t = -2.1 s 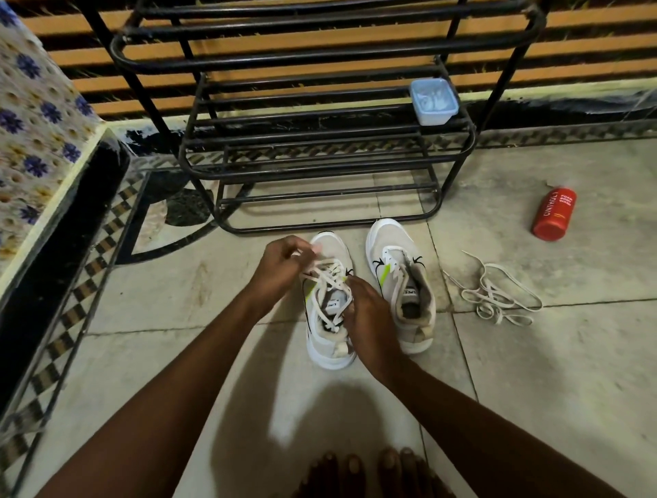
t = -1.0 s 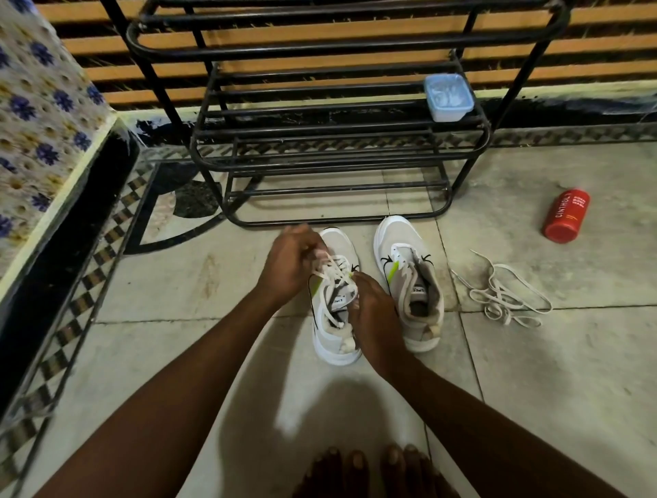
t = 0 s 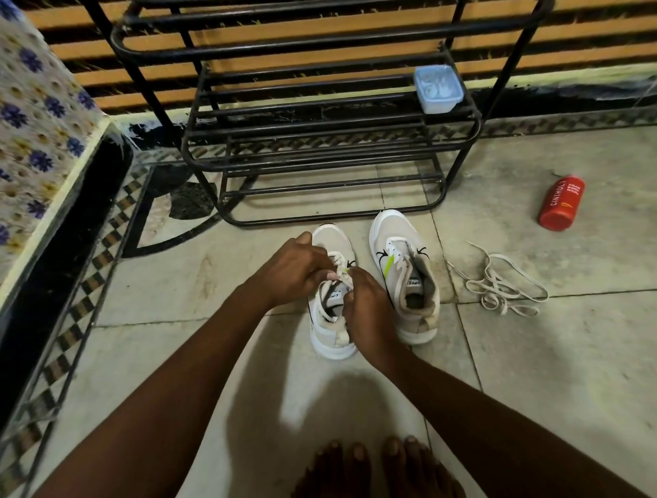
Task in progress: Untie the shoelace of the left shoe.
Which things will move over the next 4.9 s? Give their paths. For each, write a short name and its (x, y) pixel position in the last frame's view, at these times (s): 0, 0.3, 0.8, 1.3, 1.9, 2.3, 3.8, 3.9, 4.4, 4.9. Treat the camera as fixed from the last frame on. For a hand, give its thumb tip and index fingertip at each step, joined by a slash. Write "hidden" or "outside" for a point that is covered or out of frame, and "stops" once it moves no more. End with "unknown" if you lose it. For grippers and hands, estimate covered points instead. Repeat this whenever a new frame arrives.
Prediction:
white shoelace: (338, 272) (328, 271) (319, 271) (331, 272) (330, 271) (325, 280) (339, 266) stops
left hand: (339, 272)/(331, 277) (307, 255)/(314, 262) (298, 297)/(301, 274) (326, 301)/(326, 265) (324, 299)/(321, 270) (325, 298)/(324, 272) (330, 301)/(321, 271) stops
right hand: (354, 298)/(349, 274) (353, 293)/(348, 271) (349, 293)/(337, 262) (376, 223)/(372, 229) (361, 248)/(354, 241) (339, 277)/(331, 266) (368, 233)/(372, 241) (349, 245)/(359, 257) (379, 222)/(378, 234) (359, 242)/(371, 249)

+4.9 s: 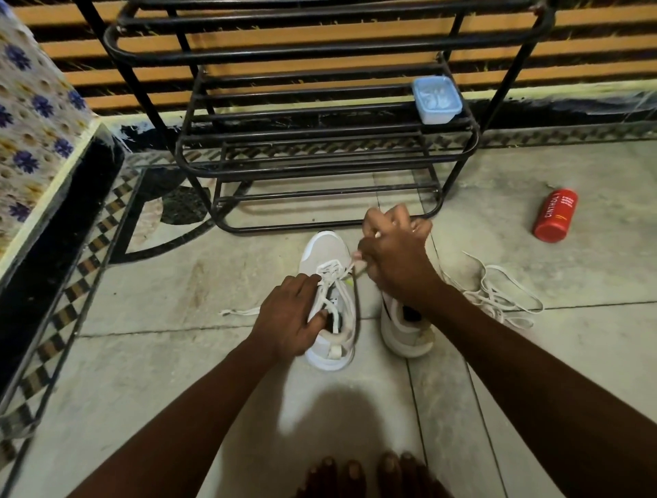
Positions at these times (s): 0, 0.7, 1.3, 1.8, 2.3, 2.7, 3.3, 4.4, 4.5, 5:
left hand: (325, 312)/(319, 283) (325, 312)/(320, 285) (325, 312)/(320, 284) (326, 311)/(320, 284) (325, 311)/(319, 281) (327, 292)/(323, 286) (321, 292)/(321, 288) (327, 280)/(323, 277) (321, 275)/(321, 278) (307, 269)/(310, 264)
right hand: (357, 252)/(369, 260) (359, 280)/(354, 265) (363, 253)/(368, 262) (362, 236)/(360, 245) (386, 216)/(378, 230) (356, 275)/(363, 280) (350, 309)/(345, 306) (349, 309)/(345, 290) (349, 310)/(345, 287) (348, 306)/(343, 292)

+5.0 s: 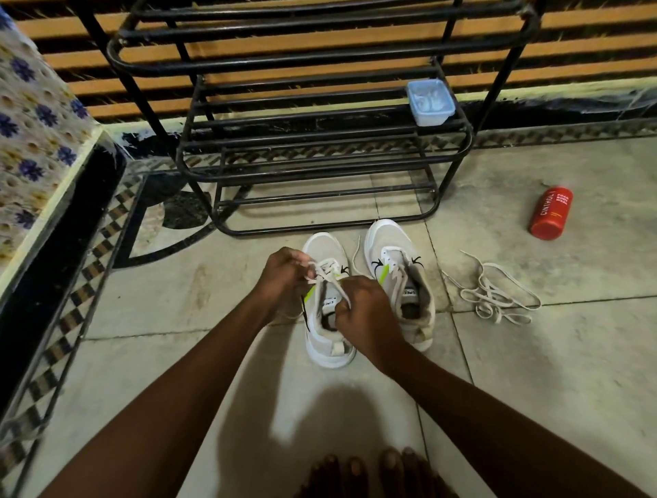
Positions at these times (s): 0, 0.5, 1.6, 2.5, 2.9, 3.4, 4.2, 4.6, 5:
white shoelace: (328, 275) (321, 271) (310, 274) (310, 271) (304, 275) (308, 275) (331, 268) stops
left hand: (306, 270)/(310, 265) (280, 240)/(283, 246) (265, 249)/(264, 243) (249, 260)/(257, 255) (254, 238)/(259, 239) (267, 271)/(264, 279) (327, 303)/(318, 262) stops
right hand: (347, 305)/(342, 292) (350, 309)/(342, 285) (352, 306)/(344, 274) (356, 300)/(355, 273) (351, 304)/(351, 272) (350, 304)/(348, 280) (355, 261)/(351, 257) (336, 267)/(342, 268) (339, 262)/(345, 265)

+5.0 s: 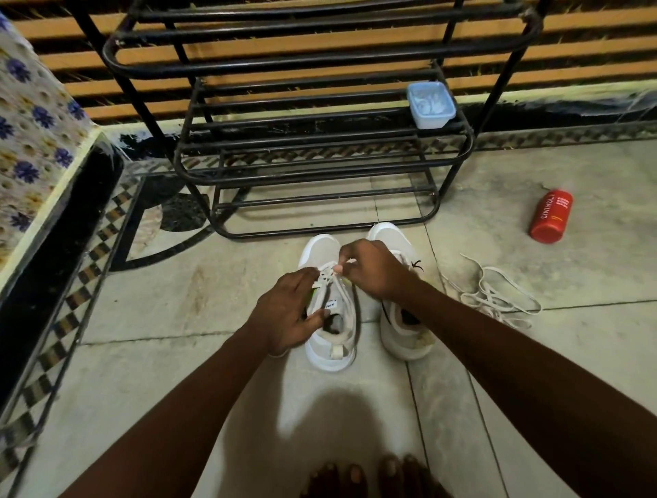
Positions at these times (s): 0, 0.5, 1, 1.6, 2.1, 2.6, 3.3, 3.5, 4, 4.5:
white shoelace: (328, 273) (328, 272) (340, 269) (338, 269) (336, 269) (337, 266) (341, 272) (336, 274) (330, 274) (309, 277)
left hand: (325, 309)/(316, 269) (328, 309)/(315, 269) (326, 309)/(315, 267) (326, 309)/(314, 269) (327, 309)/(316, 268) (330, 307)/(318, 269) (327, 282)/(325, 270) (316, 269)/(315, 266) (318, 275)/(318, 273) (272, 254)/(272, 256)
right hand: (339, 266)/(345, 269) (334, 275)/(344, 268) (384, 214)/(379, 220) (368, 219)/(363, 224) (360, 241)/(357, 245) (362, 253)/(363, 261) (345, 308)/(345, 290) (348, 305)/(344, 287) (349, 306)/(347, 281) (347, 313)/(342, 285)

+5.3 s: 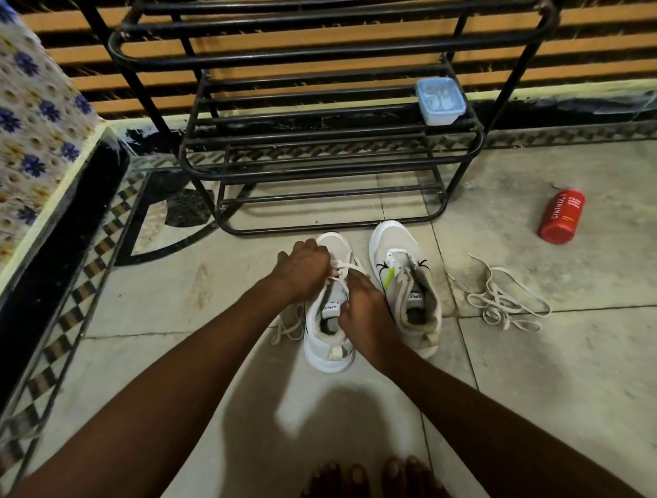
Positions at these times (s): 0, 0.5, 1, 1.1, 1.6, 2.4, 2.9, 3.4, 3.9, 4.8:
white shoelace: (337, 271) (317, 271) (317, 272) (314, 270) (316, 277) (312, 277) (310, 279) (317, 278) (332, 271) (339, 266)
left hand: (324, 271)/(322, 264) (288, 220)/(291, 241) (292, 234)/(287, 234) (272, 209)/(274, 216) (306, 260)/(309, 260) (284, 234)/(287, 241) (311, 287)/(301, 272) (330, 318)/(324, 264) (338, 320)/(325, 265) (339, 320)/(325, 272)
right hand: (354, 308)/(350, 276) (356, 308)/(349, 277) (353, 306)/(350, 277) (354, 304)/(352, 269) (354, 306)/(355, 269) (356, 303)/(356, 270) (350, 301)/(347, 270) (339, 278)/(331, 269) (348, 251)/(348, 251) (341, 243)/(348, 251)

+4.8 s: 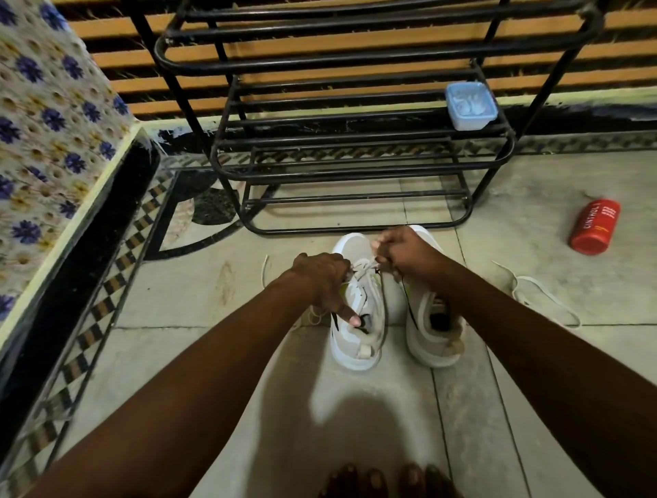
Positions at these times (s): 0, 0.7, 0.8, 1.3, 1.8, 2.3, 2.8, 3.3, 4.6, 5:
left hand: (361, 323)/(347, 275) (360, 323)/(347, 273) (361, 323)/(345, 274) (360, 324)/(346, 274) (360, 323)/(347, 272) (361, 323)/(347, 272) (359, 322)/(348, 269) (360, 324)/(347, 273) (371, 296)/(357, 273) (348, 274)/(358, 273)
right hand: (366, 246)/(373, 254) (396, 240)/(391, 238) (394, 241)/(391, 240) (381, 258)/(378, 253) (409, 216)/(405, 221) (388, 256)/(387, 258) (407, 235)/(403, 228) (405, 222)/(405, 229) (387, 276)/(386, 278) (374, 312)/(379, 300)

